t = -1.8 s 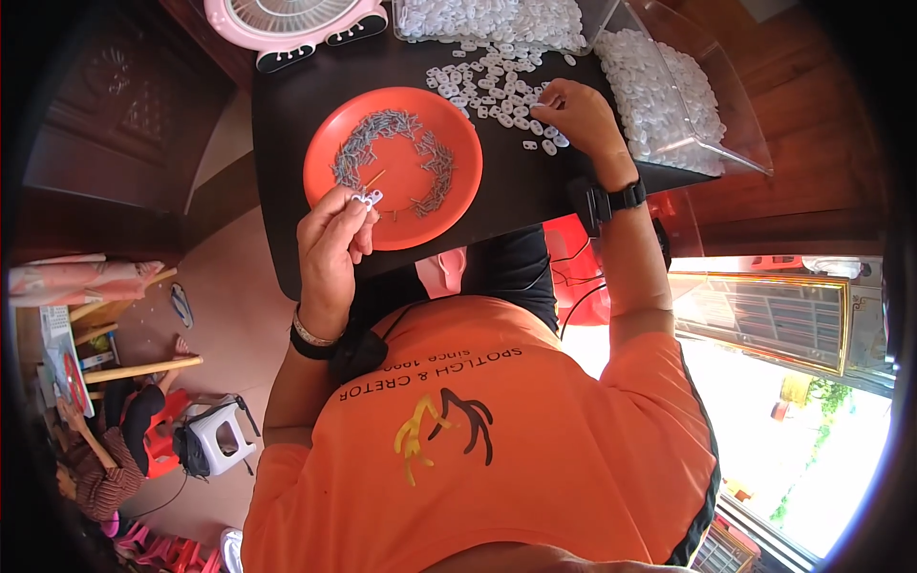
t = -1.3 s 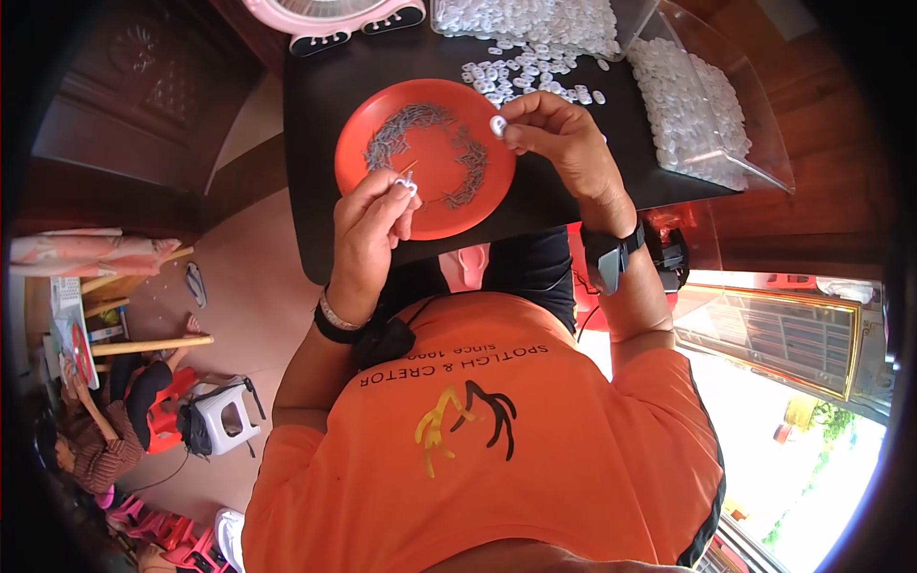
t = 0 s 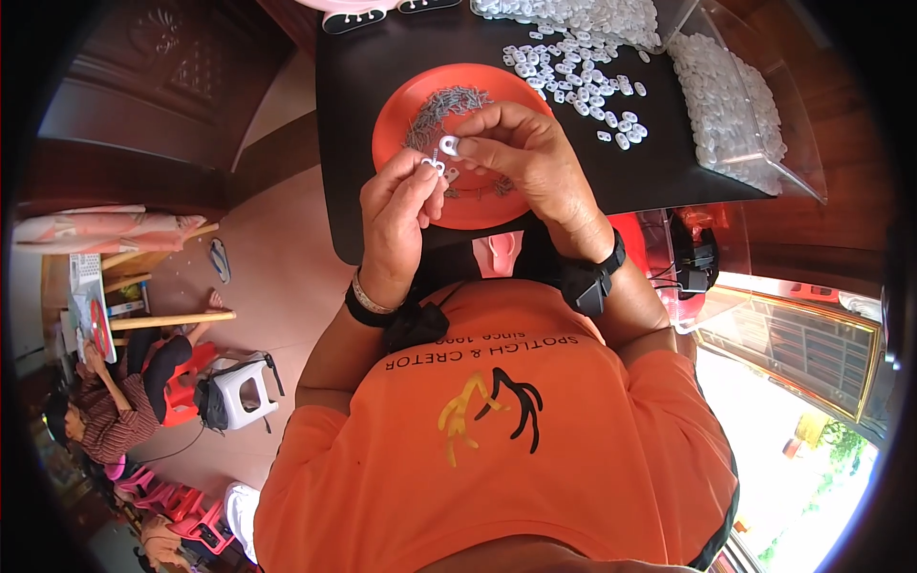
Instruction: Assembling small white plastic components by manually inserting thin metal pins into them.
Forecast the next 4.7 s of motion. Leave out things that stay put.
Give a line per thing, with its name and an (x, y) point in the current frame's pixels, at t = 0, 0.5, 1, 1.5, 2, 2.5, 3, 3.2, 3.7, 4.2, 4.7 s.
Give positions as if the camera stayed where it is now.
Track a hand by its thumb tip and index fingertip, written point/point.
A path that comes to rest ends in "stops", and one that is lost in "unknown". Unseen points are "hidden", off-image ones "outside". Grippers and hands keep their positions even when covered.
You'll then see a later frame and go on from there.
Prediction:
white plastic shell half with pins: (433, 166) (443, 170) (447, 171) (452, 170) (450, 178) (455, 179) (462, 186) (459, 220) (452, 317) (432, 269) (446, 245)
white oval plastic shell half: (450, 145) (450, 147) (444, 156) (452, 164) (450, 169) (456, 175) (462, 181) (459, 215) (452, 314) (432, 266) (446, 242)
left hand: (423, 166)/(437, 187) (437, 169)/(435, 199) (438, 167)/(441, 193) (441, 160)/(457, 186) (429, 160)/(450, 176) (428, 166)/(449, 183) (438, 178)/(446, 207) (430, 204)/(433, 239) (426, 304)/(434, 310) (412, 269)/(425, 273) (433, 247)/(445, 243)
right hand: (463, 146)/(459, 137) (466, 149)/(457, 139) (460, 165)/(454, 152) (457, 186)/(459, 164) (445, 195)/(447, 156) (456, 192)/(451, 165) (457, 211)/(456, 177) (454, 246)/(457, 210) (447, 346)/(455, 319) (439, 294)/(452, 274) (454, 263)/(474, 268)

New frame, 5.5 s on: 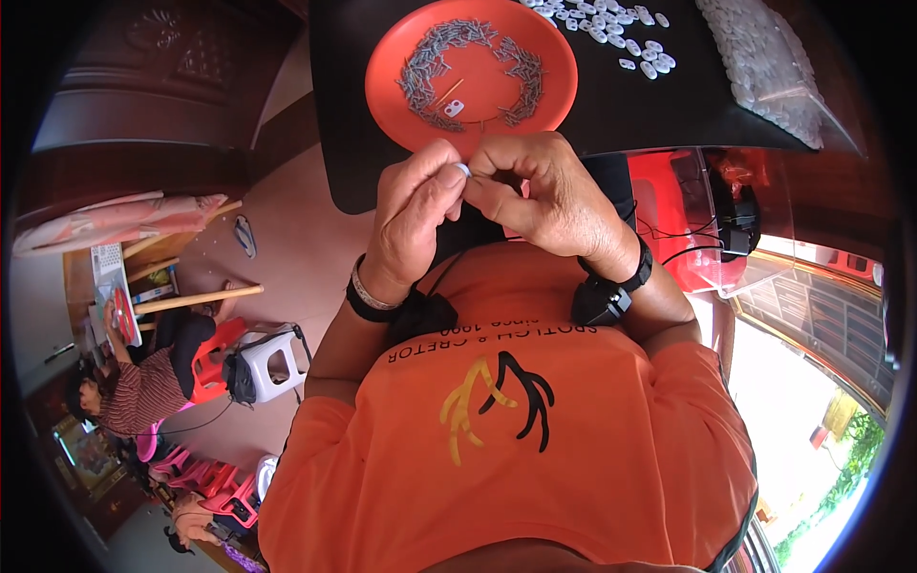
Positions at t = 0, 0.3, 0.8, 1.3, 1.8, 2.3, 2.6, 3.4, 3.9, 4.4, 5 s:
white plastic shell half with pins: (461, 170) (456, 167) (464, 166) (467, 161) (465, 179) (467, 177) (466, 181) (469, 185) (458, 189) (469, 180) (462, 183)
white oval plastic shell half: (461, 168) (457, 164) (466, 163) (467, 156) (467, 169) (467, 173) (467, 177) (469, 181) (458, 187) (469, 179) (463, 179)
left hand: (451, 162)/(456, 191) (441, 151)/(451, 187) (443, 148)/(460, 157) (452, 144)/(456, 181) (450, 147)/(442, 187) (450, 149)/(453, 176) (452, 153)/(448, 190) (453, 156)/(443, 190) (442, 157)/(449, 181) stops
right hand: (469, 188)/(485, 197) (472, 182)/(485, 172) (462, 190)/(475, 153) (465, 185)/(476, 147) (462, 204)/(475, 167) (462, 204)/(480, 170) (464, 207)/(480, 175) (455, 215)/(485, 172) (455, 211)/(466, 183) (474, 192)/(482, 170) (461, 210)/(476, 169)

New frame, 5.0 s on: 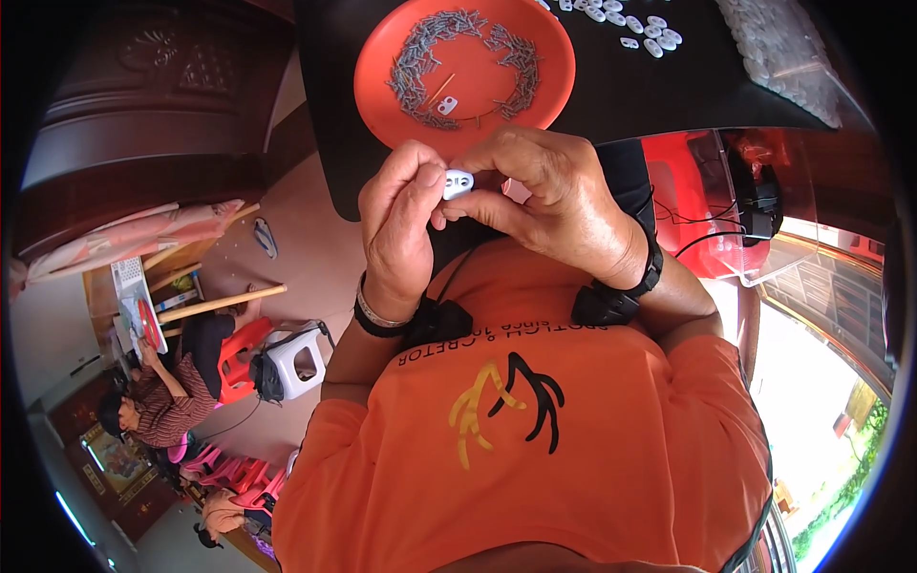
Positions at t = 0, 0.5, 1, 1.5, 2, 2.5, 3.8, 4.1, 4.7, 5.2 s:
white plastic shell half with pins: (457, 186) (457, 187) (463, 182) (511, 122) hidden hidden hidden hidden hidden hidden
white oval plastic shell half: (457, 182) (457, 182) (463, 177) (511, 118) hidden hidden hidden hidden hidden hidden
white two-hole plastic piece: (447, 105) (447, 105) (447, 105) (447, 105) (447, 105) (447, 105) (435, 102) (407, 119) (402, 144) (422, 184)
left hand: (430, 159)/(445, 182) (431, 166)/(446, 184) (435, 157)/(444, 189) (428, 163)/(436, 191) (412, 167)/(425, 191) (396, 176)/(411, 198) (396, 175)/(411, 199) (397, 153)/(414, 174) (407, 151)/(420, 170) (406, 177)/(445, 183)
right hand: (458, 214)/(470, 170) (461, 215)/(470, 174) (455, 207)/(467, 169) (511, 140)/(528, 102) unknown

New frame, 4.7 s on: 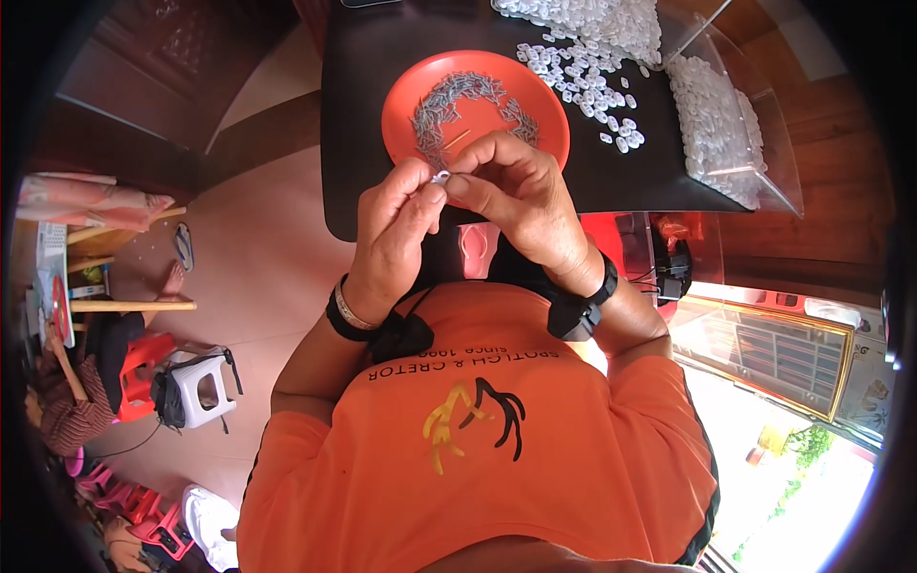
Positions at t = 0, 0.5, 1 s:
white two-hole plastic piece: (440, 178) (457, 217) (453, 205)
left hand: (438, 185)/(436, 205) (439, 208)/(460, 222) (441, 205)/(443, 232)
right hand: (454, 183)/(457, 180) (464, 225)/(459, 205) (462, 226)/(472, 205)

